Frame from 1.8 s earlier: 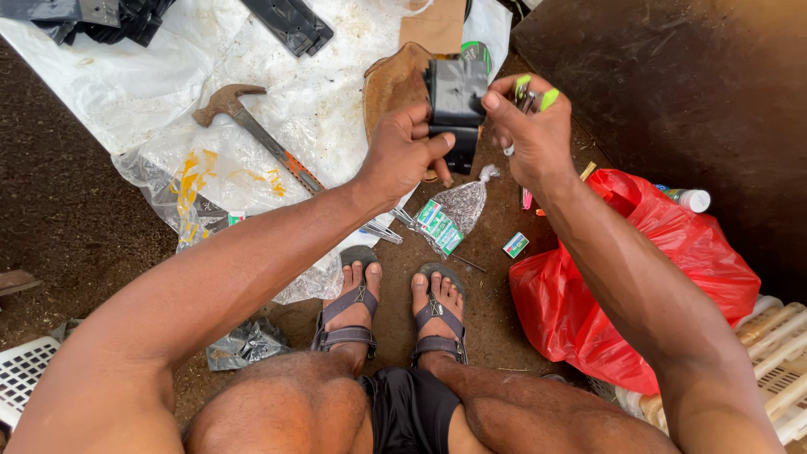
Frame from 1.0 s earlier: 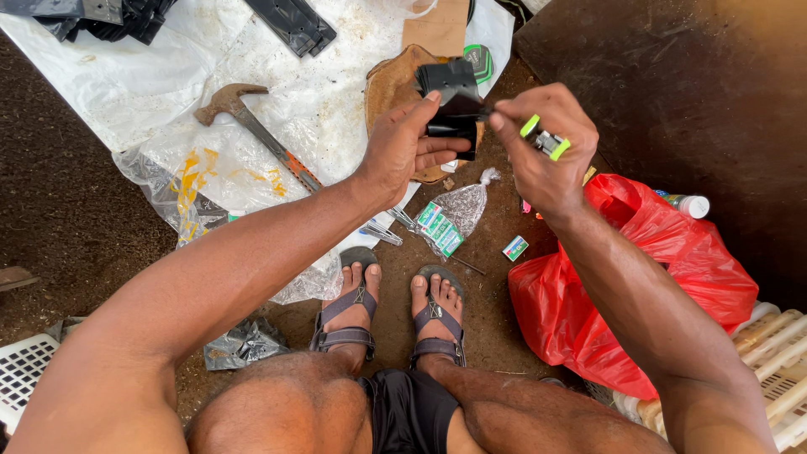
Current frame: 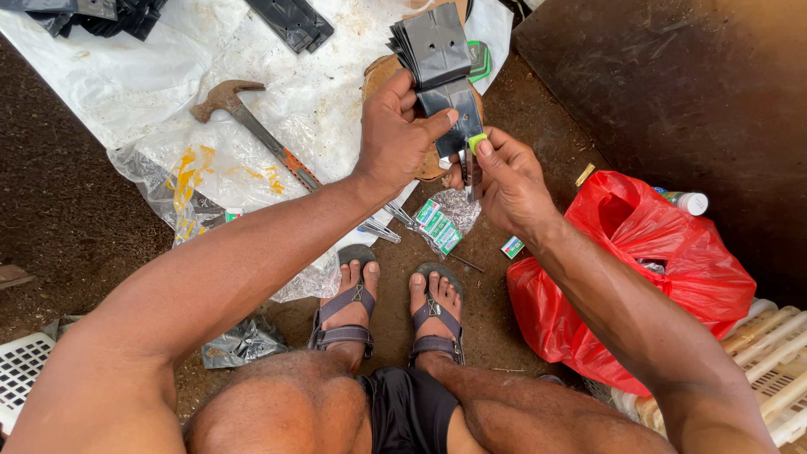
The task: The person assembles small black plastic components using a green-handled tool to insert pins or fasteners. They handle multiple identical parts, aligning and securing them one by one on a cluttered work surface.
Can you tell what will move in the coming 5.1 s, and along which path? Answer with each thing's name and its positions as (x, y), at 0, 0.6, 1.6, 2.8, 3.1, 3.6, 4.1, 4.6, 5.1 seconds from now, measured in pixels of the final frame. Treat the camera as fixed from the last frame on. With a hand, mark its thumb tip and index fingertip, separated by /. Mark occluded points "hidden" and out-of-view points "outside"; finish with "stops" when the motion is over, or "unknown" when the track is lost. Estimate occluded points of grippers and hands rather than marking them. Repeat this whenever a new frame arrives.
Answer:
stack of folded black plastic bags: (441, 79) (441, 83) (438, 86) (444, 82) (444, 85) (457, 105) (457, 109) (429, 79) (432, 74)
green-tipped metal stapler: (472, 161) (469, 157) (481, 153) (456, 158) (498, 147) (524, 114) (542, 112) (496, 163) (465, 165)
left hand: (454, 114)/(445, 92) (453, 116)/(445, 92) (451, 118)/(446, 95) (455, 114)/(445, 95) (452, 113)/(444, 96) (449, 131)/(460, 115) (441, 101)/(458, 114) (440, 109)/(436, 81) (444, 107)/(439, 76)
right hand: (484, 143)/(461, 140) (476, 136)/(461, 138) (491, 132)/(474, 133) (458, 139)/(447, 139) (462, 143)/(467, 142) (492, 98)/(498, 97) (500, 97)/(506, 93) (486, 161)/(476, 133) (476, 151)/(457, 135)

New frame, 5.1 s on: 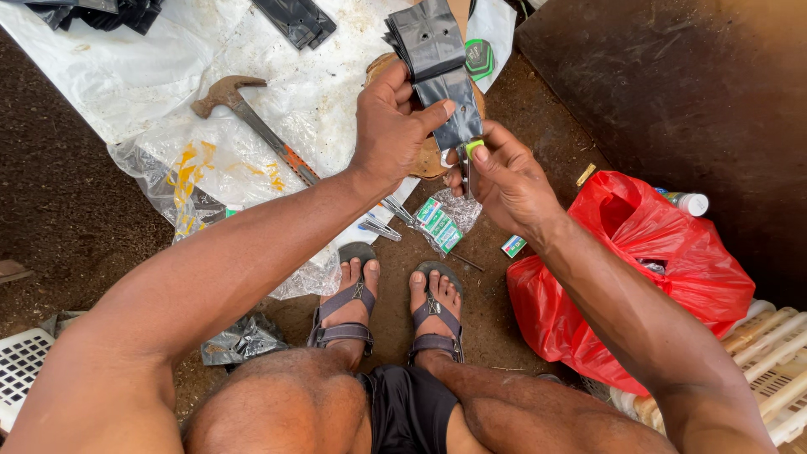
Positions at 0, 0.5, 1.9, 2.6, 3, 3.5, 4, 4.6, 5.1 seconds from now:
stack of folded black plastic bags: (438, 72) (443, 76) (443, 79) (446, 75) (449, 78) (441, 77) (465, 101) (463, 108) (435, 75)
green-tipped metal stapler: (469, 164) (474, 153) (484, 147) (464, 160) (461, 156) (517, 127) (529, 96) (545, 106) (499, 155)
left hand: (449, 106)/(445, 74) (457, 109)/(450, 83) (454, 111)/(450, 85) (458, 110)/(450, 85) (459, 113)/(451, 88) (441, 105)/(446, 92) (461, 128)/(470, 119) (441, 100)/(463, 114) (445, 104)/(439, 80)
right hand: (481, 150)/(462, 134) (485, 132)/(466, 135) (494, 125)/(481, 132) (472, 141)/(456, 141) (462, 137)/(454, 137) (490, 114)/(495, 101) (496, 81)/(506, 80) (504, 93)/(509, 88) (501, 150)/(485, 122)

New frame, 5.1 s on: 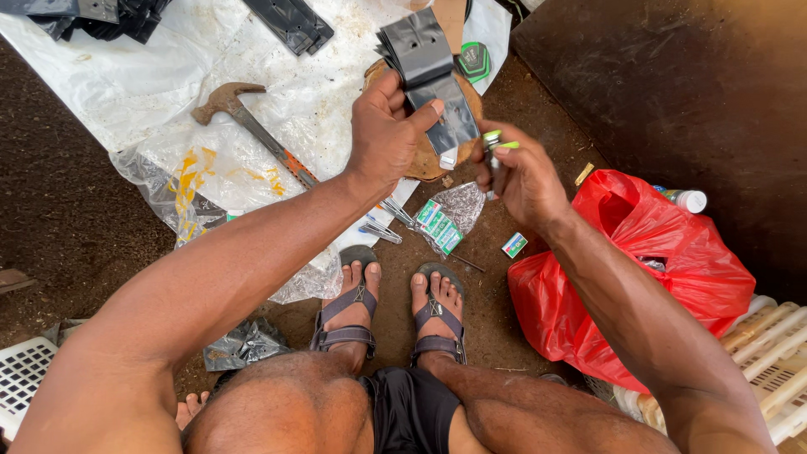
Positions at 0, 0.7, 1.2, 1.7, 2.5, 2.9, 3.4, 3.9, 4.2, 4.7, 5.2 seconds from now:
stack of folded black plastic bags: (429, 78) (432, 78) (434, 79) (432, 80) (427, 82) (427, 82) (433, 79) (435, 78) (428, 77) (449, 102) (455, 103)
green-tipped metal stapler: (494, 155) (472, 162) (469, 153) (466, 152) (477, 145) (476, 144) (456, 160) (453, 157) (474, 154) (518, 92) (531, 89)
left hand: (439, 107)/(433, 83) (446, 109)/(438, 80) (449, 111)/(439, 85) (449, 112)/(437, 86) (444, 111)/(436, 87) (444, 112)/(436, 83) (449, 108)/(438, 83) (449, 111)/(439, 88) (444, 105)/(434, 80) (449, 118)/(454, 109) (438, 102)/(458, 115)
right hand: (496, 151)/(479, 123) (482, 145)/(461, 142) (477, 135)/(461, 134) (471, 134)/(459, 135) (486, 125)/(468, 127) (485, 126)/(469, 129) (459, 143)/(447, 146) (451, 141)/(442, 138) (478, 141)/(460, 136) (481, 84)/(487, 80) (486, 88)/(491, 86)

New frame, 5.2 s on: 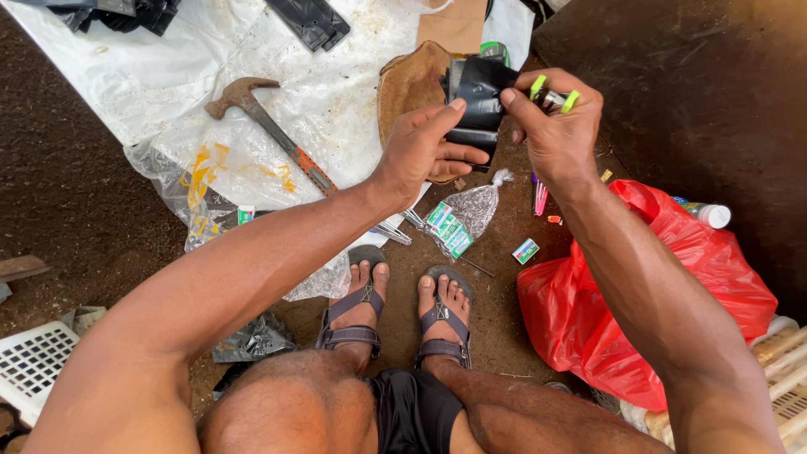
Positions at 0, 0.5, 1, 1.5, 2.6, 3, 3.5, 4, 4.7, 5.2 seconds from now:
stack of folded black plastic bags: (474, 108) (456, 90) (445, 81) (458, 83) (458, 88) (463, 92) (434, 114) (404, 128) (355, 151) (355, 160)
green-tipped metal stapler: (552, 97) (547, 142) (483, 170) (486, 160) (487, 158) (485, 157) (473, 171) (444, 219) (452, 217) (456, 230)
left hand: (457, 106)/(476, 120) (454, 105)/(459, 94) (456, 111)/(449, 84) (467, 119)/(461, 89) (466, 119)/(459, 91) (468, 120)/(461, 89) (436, 102)/(430, 87) (393, 99)/(385, 98) (355, 154)/(359, 145) (356, 165)/(355, 148)
right hand: (506, 93)/(511, 93) (505, 135)/(506, 122) (500, 153)/(476, 145) (497, 136)/(478, 141) (500, 135)/(478, 140) (493, 134)/(482, 142) (479, 159)/(469, 154) (437, 237)/(444, 209) (447, 235)/(449, 207) (450, 247)/(450, 220)

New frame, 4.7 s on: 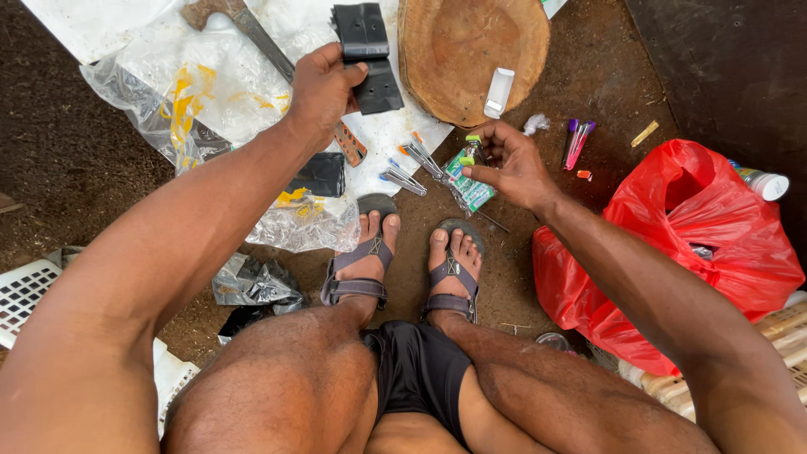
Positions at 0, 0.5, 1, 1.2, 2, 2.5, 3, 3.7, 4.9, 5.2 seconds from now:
stack of folded black plastic bags: (367, 58) (367, 78) (370, 80) (367, 82) (358, 37) stops
green-tipped metal stapler: (473, 154) (475, 168) (475, 166) (475, 166) (487, 148) (499, 94) (534, 42) (498, 72) (470, 112) (465, 109)
left hand: (365, 67)/(371, 56) (366, 81)/(365, 60) (364, 87)/(334, 55) (359, 88)/(330, 59) (422, 158)/(426, 127) (495, 113)/(494, 99) (499, 25)/(511, 11) (505, 71)/(517, 76) (474, 95)/(520, 94) (476, 106)/(510, 92)
right hand: (465, 174)/(470, 141) (466, 188)/(470, 157) (465, 185)/(469, 156) (466, 185)/(470, 157) (471, 163)/(484, 135) (502, 97)/(511, 91) (573, 32)/(589, 19) (541, 52)/(543, 18) (525, 80)/(524, 64) (527, 79)/(522, 62)

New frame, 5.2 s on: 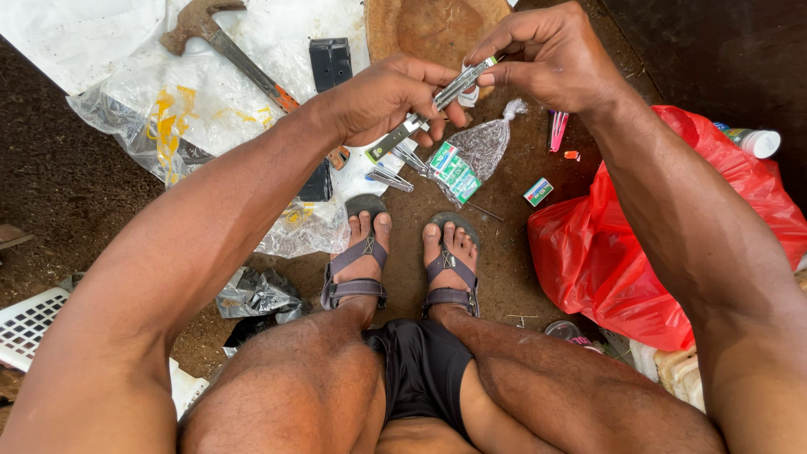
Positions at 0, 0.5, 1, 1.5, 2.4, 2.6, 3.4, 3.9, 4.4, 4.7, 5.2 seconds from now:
green-tipped metal stapler: (429, 110) (376, 85) (376, 87) (380, 91) (391, 93) (388, 94) (389, 102) (385, 108) (385, 110) (383, 109) (389, 97)
strip of staples: hidden hidden hidden (479, 33) (477, 31) (497, 29) (488, 33) (420, 88) (417, 94) (416, 95) hidden
left hand: (437, 105)/(470, 89) (393, 62)/(400, 75) (391, 70)/(397, 77) (396, 75)/(403, 77) (401, 79)/(416, 64) (395, 75)/(413, 64) (394, 91)/(418, 79) (401, 101)/(423, 95) (405, 100)/(427, 97) (406, 100)/(425, 102) (399, 92)/(406, 99)
right hand: (484, 74)/(476, 58) (490, 81)/(472, 75) (484, 93)/(479, 93) (488, 51)/(492, 51) (489, 40)/(497, 25) (496, 47)/(515, 27) (493, 34)/(502, 29) (437, 95)/(439, 79) (429, 103)/(423, 84) (429, 106)/(425, 89) (435, 81)/(436, 54)

